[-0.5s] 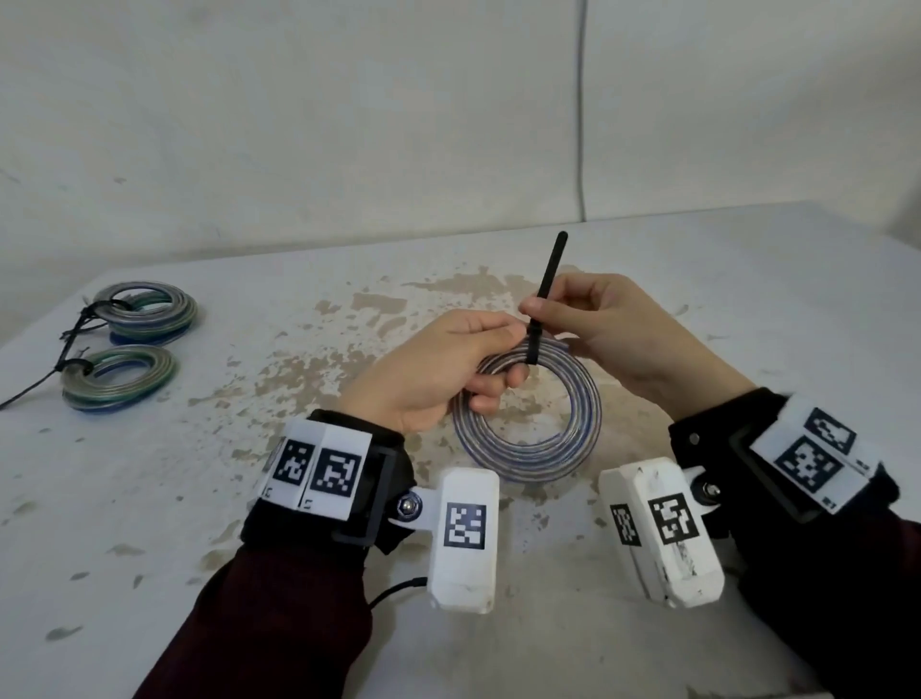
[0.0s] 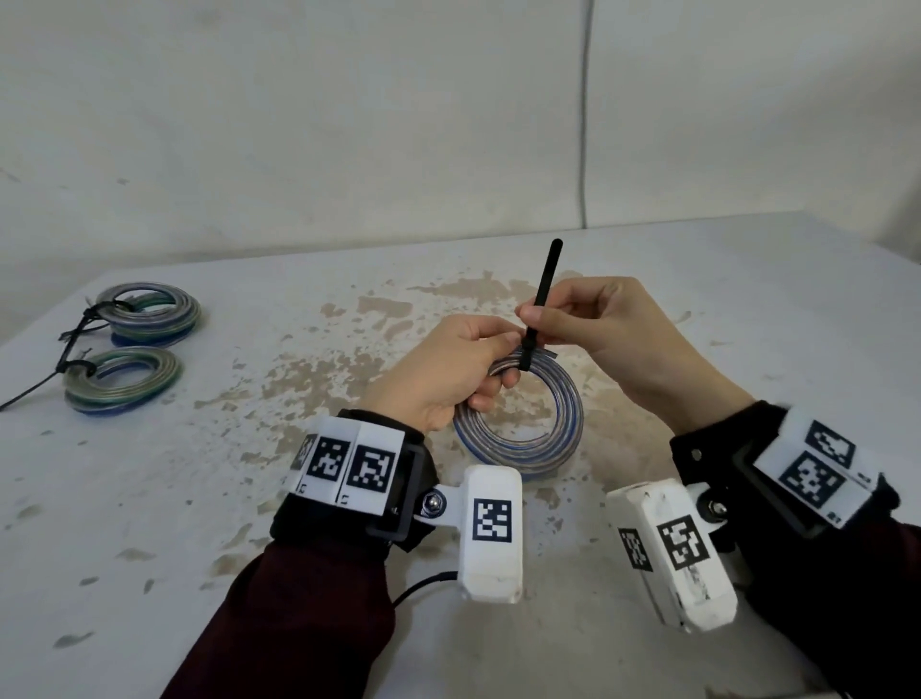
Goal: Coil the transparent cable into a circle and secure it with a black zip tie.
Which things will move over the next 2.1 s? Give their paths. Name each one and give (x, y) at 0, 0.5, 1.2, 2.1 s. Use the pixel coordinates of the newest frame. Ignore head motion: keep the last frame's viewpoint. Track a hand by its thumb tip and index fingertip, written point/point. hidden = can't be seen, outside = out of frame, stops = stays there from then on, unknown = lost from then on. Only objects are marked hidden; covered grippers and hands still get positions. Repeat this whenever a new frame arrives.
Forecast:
coiled transparent cable with black zip tie: (518, 414) (525, 409) (395, 364) (119, 364)
left hand: (515, 333)/(537, 343) (545, 326)/(560, 344) (351, 326)/(372, 317) (79, 357)/(83, 385)
right hand: (519, 310)/(527, 324) (531, 297)/(549, 321) (392, 299)/(377, 310) (307, 377)/(287, 373)

